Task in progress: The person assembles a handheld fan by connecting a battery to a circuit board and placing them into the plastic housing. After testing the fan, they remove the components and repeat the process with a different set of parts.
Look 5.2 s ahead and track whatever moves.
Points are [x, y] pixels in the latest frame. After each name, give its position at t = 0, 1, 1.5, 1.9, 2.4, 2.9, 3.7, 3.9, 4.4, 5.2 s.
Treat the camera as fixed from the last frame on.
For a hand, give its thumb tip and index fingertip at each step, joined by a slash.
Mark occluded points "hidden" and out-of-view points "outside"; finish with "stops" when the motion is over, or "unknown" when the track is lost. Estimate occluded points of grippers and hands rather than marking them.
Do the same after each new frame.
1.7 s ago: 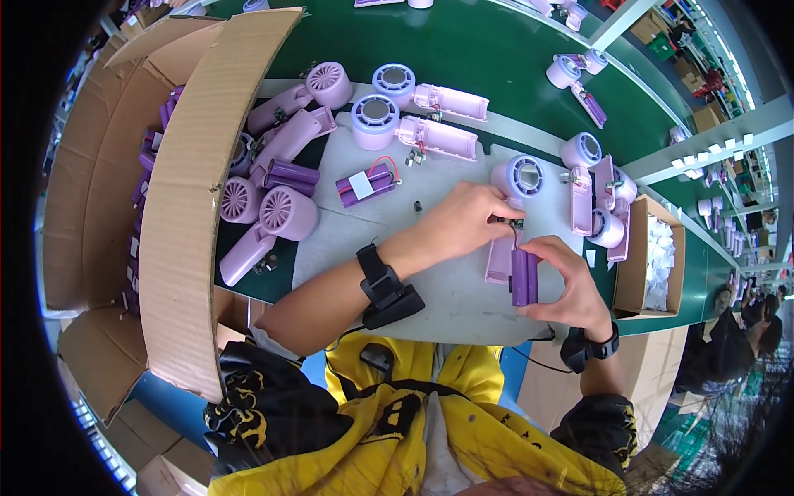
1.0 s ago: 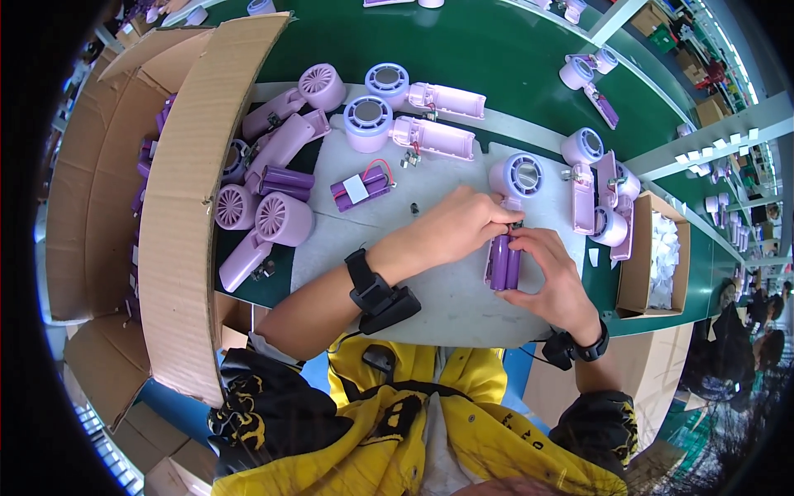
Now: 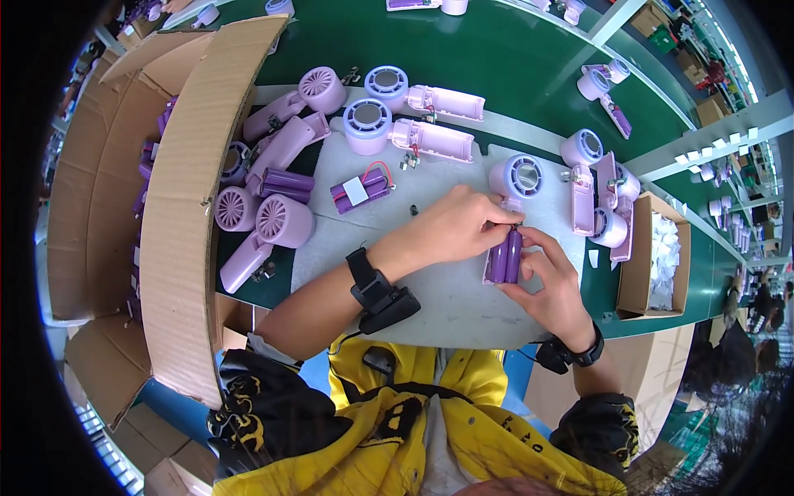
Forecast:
lilac handheld fan housing: [511, 206] [507, 208] [515, 208] [523, 206] [589, 96] stops
purple battery pack: [505, 258] [496, 255] [507, 260] [516, 257] [585, 112] stops
purple battery pack: [360, 190] [360, 190] [360, 190] [360, 190] [360, 190] [366, 195] [547, 233] [538, 231] [527, 229] [499, 227]
lilac handheld fan housing: [403, 133] [403, 133] [403, 133] [403, 133] [403, 133] [403, 133] [403, 133] [403, 133] [408, 140] [503, 205]
small green circuit board: [411, 160] [411, 160] [411, 160] [411, 160] [411, 160] [411, 160] [411, 160] [404, 164] [392, 171] [457, 239]
left hand: [503, 230]/[521, 216] [497, 252]/[515, 216] [505, 254]/[524, 218] [509, 248]/[530, 216] [522, 233]/[534, 205] [525, 243]/[542, 225] [503, 210]/[492, 207] [423, 117]/[416, 103] [386, 130]/[383, 106] [384, 118]/[389, 81]
right hand: [504, 285]/[532, 281] [501, 262]/[518, 230] [514, 247]/[519, 232] [512, 283]/[517, 238] [484, 191]/[471, 153] [426, 187]/[412, 176] [561, 160]/[549, 182] [534, 177]/[527, 196] [503, 187]/[508, 204] [464, 236]/[482, 216]

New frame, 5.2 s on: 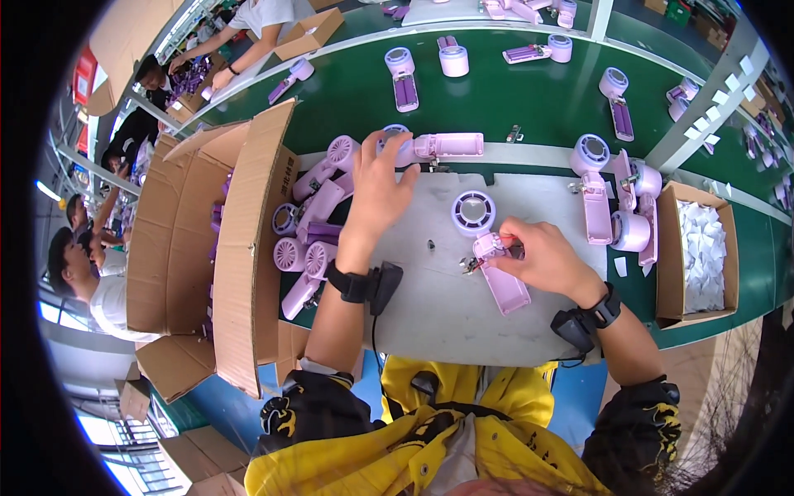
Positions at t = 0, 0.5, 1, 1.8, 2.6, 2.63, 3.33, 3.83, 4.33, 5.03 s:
purple battery pack: [515, 250] [507, 248] [509, 249] [532, 255] [538, 256] [539, 256] [537, 263] [531, 267] [529, 263] [539, 254]
lilac handheld fan housing: [426, 145] [410, 149] [403, 148] stops
small green circuit board: [471, 264] [471, 264] [471, 264] [481, 241] [489, 242] [490, 242] [493, 249] [487, 243] [491, 233] [484, 247]
left hand: [412, 167]/[408, 134] [389, 163]/[399, 140] [397, 169]/[402, 147] [489, 264]/[496, 243] [499, 261]/[508, 246] [499, 261]/[508, 246] [487, 258]/[510, 253] [494, 264]/[509, 252] [506, 255]/[500, 249] [501, 230]/[502, 244]
right hand: [495, 264]/[510, 242] [486, 258]/[501, 243] [492, 258]/[500, 243] [516, 257]/[519, 250] [524, 258]/[521, 249] [524, 258]/[521, 249] [523, 263]/[519, 253] [519, 268]/[514, 258] [506, 263]/[510, 255] [510, 249]/[514, 246]

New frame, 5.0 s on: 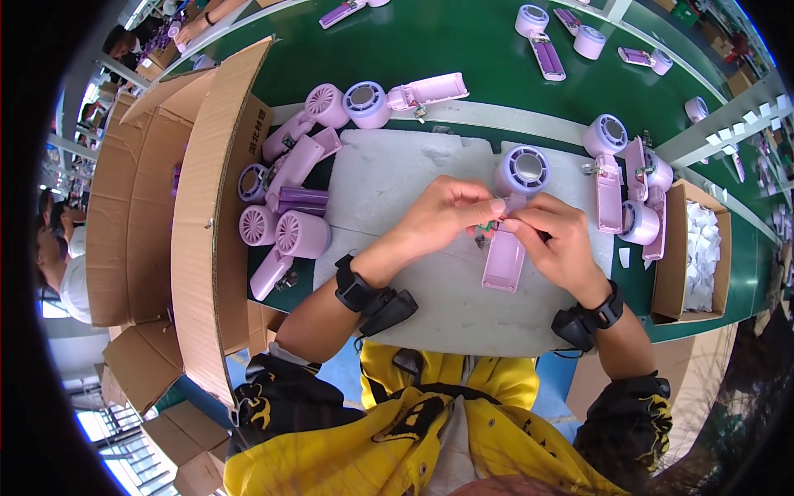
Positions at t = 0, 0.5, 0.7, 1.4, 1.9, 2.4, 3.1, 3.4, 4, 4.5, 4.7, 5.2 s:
small green circuit board: [489, 226] [497, 207] [496, 211] hidden hidden hidden hidden hidden hidden [487, 211] [487, 213] [492, 216]
left hand: [501, 204]/[499, 219] [500, 216]/[512, 208] [498, 221]/[509, 207] [498, 214]/[500, 203] stops

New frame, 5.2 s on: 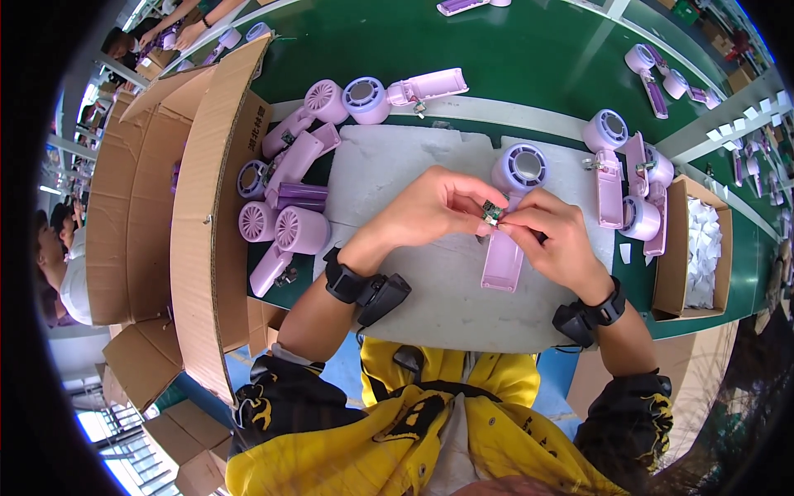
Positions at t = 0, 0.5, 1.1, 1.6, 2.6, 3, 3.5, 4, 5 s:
small green circuit board: [493, 212] [497, 208] [500, 209] [504, 209] [512, 211] [514, 212] [517, 214] stops
right hand: [508, 230]/[505, 222] [508, 227]/[509, 218] [510, 228]/[507, 219] [510, 228]/[508, 220] [510, 224]/[518, 193] stops

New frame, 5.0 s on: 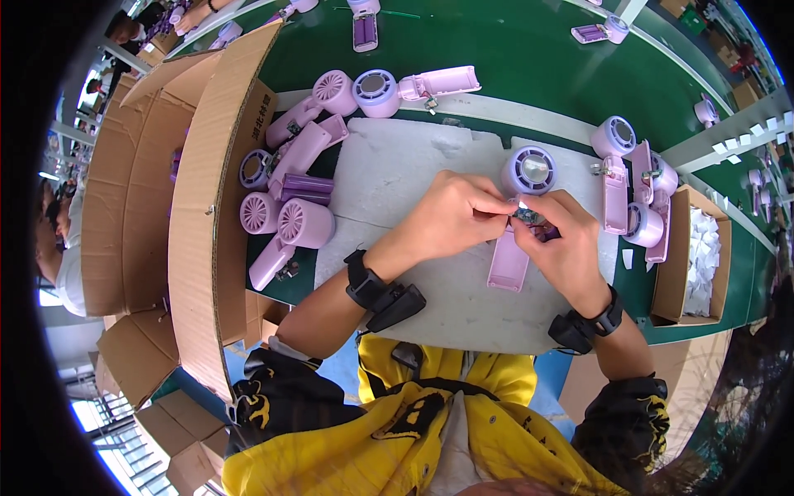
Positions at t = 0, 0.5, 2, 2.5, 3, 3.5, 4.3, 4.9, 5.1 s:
purple battery pack: [547, 232] [555, 232] [555, 229] [558, 273] [546, 217] [542, 223] stops
lilac handheld fan housing: [517, 212] [517, 212] [517, 212] [516, 209] [500, 187] stops
small green circuit board: [526, 216] [524, 213] [525, 215] [521, 221] [498, 194] stops
left hand: [501, 222]/[515, 207] [500, 224]/[514, 209] [505, 224]/[526, 206] [502, 219]/[527, 211] [485, 211]/[510, 186] [484, 211]/[508, 190] stops
right hand: [520, 222]/[524, 199] [528, 221]/[534, 204] [529, 219]/[539, 209] [524, 256]/[528, 218] [544, 224]/[534, 204] [546, 227]/[552, 214] [552, 237]/[556, 229] stops

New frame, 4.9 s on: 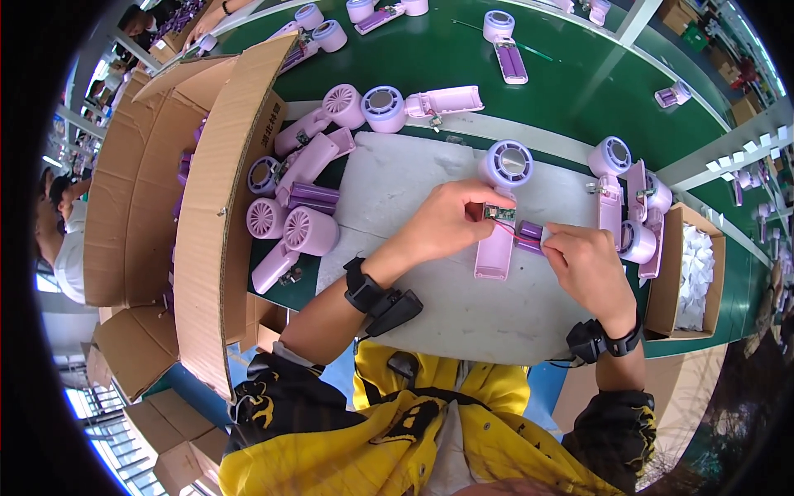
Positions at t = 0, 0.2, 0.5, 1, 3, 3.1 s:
white adhesive backing paper: [546, 236] [542, 237] [543, 237] [544, 237] [660, 110] [660, 110]
right hand: [550, 251]/[552, 250] [548, 251]/[550, 249] [548, 251]/[552, 247] [556, 249]/[561, 241] [539, 289]/[517, 217] [537, 291]/[515, 220]

